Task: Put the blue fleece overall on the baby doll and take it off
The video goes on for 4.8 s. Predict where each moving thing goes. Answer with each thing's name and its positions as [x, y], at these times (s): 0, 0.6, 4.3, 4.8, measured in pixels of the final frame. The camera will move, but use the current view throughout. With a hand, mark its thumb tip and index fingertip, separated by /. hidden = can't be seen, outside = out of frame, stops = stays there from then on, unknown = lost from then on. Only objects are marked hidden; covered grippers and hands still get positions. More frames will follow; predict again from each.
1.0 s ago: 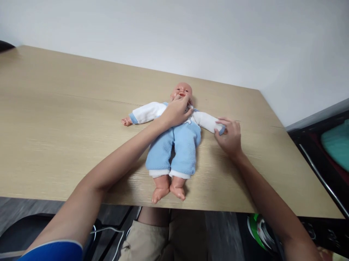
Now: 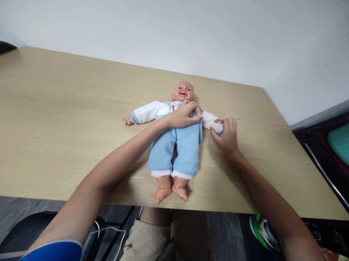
blue fleece overall: [177, 143] [176, 141] [136, 123] [146, 128]
right hand: [212, 127]/[214, 123] [213, 131]/[219, 119] [169, 126]/[169, 126] [177, 131]/[178, 129]

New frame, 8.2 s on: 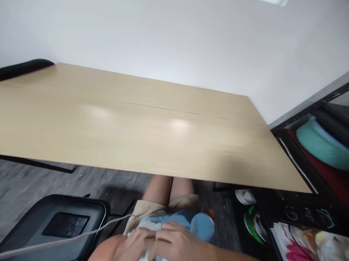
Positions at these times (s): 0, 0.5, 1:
baby doll in white top: [147, 243] [152, 247] [157, 252]
blue fleece overall: [183, 223] [185, 235] [189, 249]

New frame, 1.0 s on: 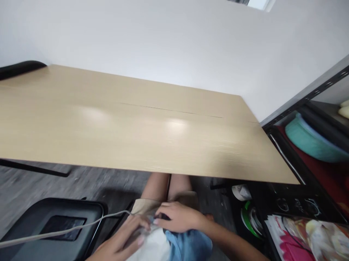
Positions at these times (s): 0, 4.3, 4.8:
baby doll in white top: [155, 245] hidden [173, 142]
blue fleece overall: [187, 241] hidden [150, 186]

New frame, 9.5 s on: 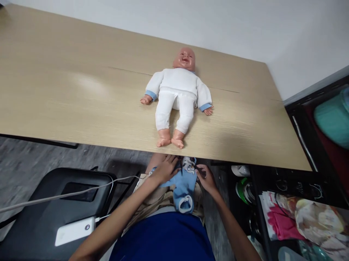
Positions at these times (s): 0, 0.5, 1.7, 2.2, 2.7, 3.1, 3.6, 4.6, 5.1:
blue fleece overall: [183, 185] [182, 187] [194, 104] [179, 95] [174, 98] [177, 87] [177, 125] [172, 119] [171, 128]
left hand: [179, 168]/[179, 162] [178, 176]/[181, 172] [180, 107]/[177, 108] [161, 105]/[166, 107] [155, 104]/[159, 112] [177, 102]/[180, 93] [165, 128]/[163, 123] [161, 121]/[160, 121] [160, 129]/[160, 130]
right hand: [195, 169]/[196, 167] [187, 174]/[189, 176] [198, 93]/[187, 96] [189, 90]/[179, 94] [181, 105]/[171, 108] [177, 93]/[177, 86] unknown

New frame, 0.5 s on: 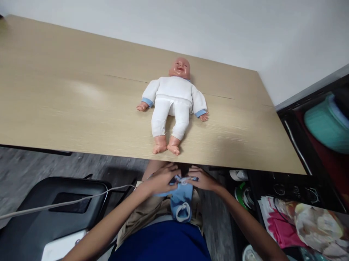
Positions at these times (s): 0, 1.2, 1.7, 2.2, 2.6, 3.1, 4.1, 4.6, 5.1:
blue fleece overall: [180, 196] [188, 113] [174, 104] [169, 107] [172, 98] [173, 133] [168, 127] [168, 135] [166, 129]
left hand: [176, 184]/[179, 180] [174, 116]/[172, 116] [157, 114]/[162, 116] [151, 114]/[155, 120] [172, 111]/[175, 102] [161, 136]/[159, 131] [158, 129]/[157, 128] [157, 137]/[157, 137] [154, 129]/[155, 125]
right hand: [185, 181]/[187, 183] [192, 102]/[182, 105] [184, 100]/[175, 103] [176, 114]/[167, 116] [172, 103]/[173, 95] unknown

